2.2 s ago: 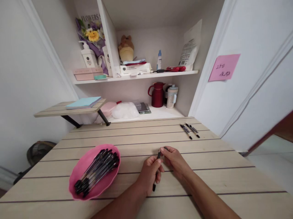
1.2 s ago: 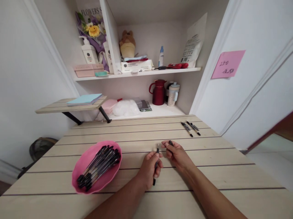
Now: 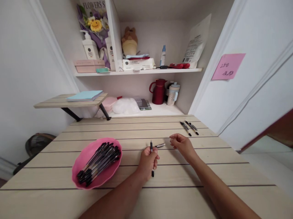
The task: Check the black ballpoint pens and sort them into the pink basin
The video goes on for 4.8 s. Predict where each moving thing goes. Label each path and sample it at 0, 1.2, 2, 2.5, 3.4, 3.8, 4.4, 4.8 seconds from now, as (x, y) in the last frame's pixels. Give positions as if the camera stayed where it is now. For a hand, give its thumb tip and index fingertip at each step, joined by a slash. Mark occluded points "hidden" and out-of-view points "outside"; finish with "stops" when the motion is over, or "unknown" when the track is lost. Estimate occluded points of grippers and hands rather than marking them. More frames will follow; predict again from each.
clear and black pen cap: (160, 146) (178, 124) stops
right hand: (171, 139)/(170, 139) (179, 126)/(178, 126) (188, 130)/(184, 131) (182, 130)/(182, 130) (182, 129)/(182, 130) (187, 130)/(186, 131) (182, 130)/(182, 131) (182, 129)/(182, 131)

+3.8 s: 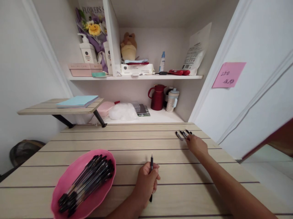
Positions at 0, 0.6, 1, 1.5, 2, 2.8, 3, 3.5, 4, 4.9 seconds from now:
black ballpoint pen: (151, 178) (151, 178) (151, 179) (151, 178) (151, 170) (178, 138) (178, 139) (178, 138) (180, 141) (180, 141)
left hand: (158, 169)/(158, 168) (159, 169)/(158, 168) (159, 169)/(158, 168) (158, 169)/(158, 168) (148, 159)/(152, 160) (153, 162)/(158, 161) (154, 163)/(158, 162) (155, 164)/(158, 163) (158, 165)/(158, 163) (96, 170)/(94, 173)
right hand: (188, 140)/(187, 142) (183, 140)/(183, 141) (183, 140)/(183, 141) (191, 141)/(191, 143) (156, 188)/(162, 191) (181, 145)/(182, 147) (182, 145)/(182, 147) (181, 144)/(183, 145) (165, 165)/(166, 169) (153, 178)/(155, 184)

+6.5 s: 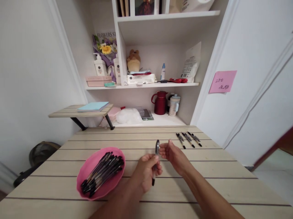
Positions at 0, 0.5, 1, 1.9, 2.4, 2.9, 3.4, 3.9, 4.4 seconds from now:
black ballpoint pen: (155, 164) (159, 169) (163, 177) (157, 170) stops
clear and black pen cap: (157, 147) (163, 154) (176, 147) (175, 140) (174, 137) stops
left hand: (159, 157)/(156, 159) (163, 161)/(165, 163) (166, 169)/(170, 168) (160, 162)/(163, 160) (160, 161)/(163, 161) (160, 161)/(163, 161) (160, 162)/(164, 161) (160, 162)/(164, 162) (160, 160)/(161, 163)
right hand: (165, 143)/(160, 148) (165, 149)/(161, 151) (178, 144)/(174, 142) (175, 139)/(176, 140) (174, 136)/(171, 136) unknown

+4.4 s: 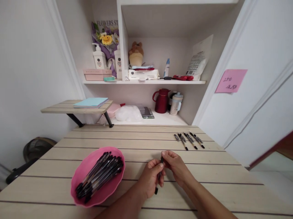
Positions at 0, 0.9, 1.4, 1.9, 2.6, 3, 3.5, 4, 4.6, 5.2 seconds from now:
black ballpoint pen: (159, 174) (162, 174) (161, 175) (161, 174) (161, 176) (161, 175) (161, 175) (160, 171) (159, 161) (177, 141)
left hand: (164, 164)/(164, 166) (164, 162)/(164, 167) (164, 162)/(165, 166) (164, 162)/(166, 167) (165, 163)/(166, 167) (164, 163)/(166, 167) (164, 164)/(167, 167) (160, 159)/(160, 161) (155, 156)/(156, 155) (158, 158)/(159, 156)

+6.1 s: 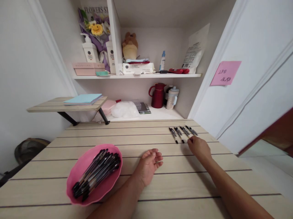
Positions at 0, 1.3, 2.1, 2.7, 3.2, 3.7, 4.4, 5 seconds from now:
black ballpoint pen: hidden hidden hidden (96, 165) (108, 166) (161, 170) stops
clear and black pen cap: hidden hidden hidden hidden (118, 153) (162, 154) (169, 150) (168, 129)
left hand: (156, 153)/(157, 151) (156, 153)/(157, 151) (104, 163)/(104, 159) (97, 165)/(97, 167) (112, 168)/(112, 167) (166, 164)/(162, 161) (165, 165)/(166, 165) (164, 162)/(164, 162)
right hand: (190, 141)/(189, 143) (185, 142)/(187, 145) (165, 174)/(165, 175) (165, 174)/(166, 177) (162, 174)/(166, 180) unknown

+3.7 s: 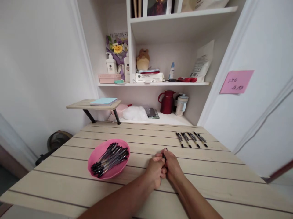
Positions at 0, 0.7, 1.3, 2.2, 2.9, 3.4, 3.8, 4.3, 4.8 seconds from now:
clear and black pen cap: (165, 151) (173, 150) (175, 132) (173, 135) stops
left hand: (168, 158)/(165, 157) (167, 160)/(168, 162) (166, 157)/(168, 159) (164, 155)/(165, 156) (163, 152)/(164, 156) stops

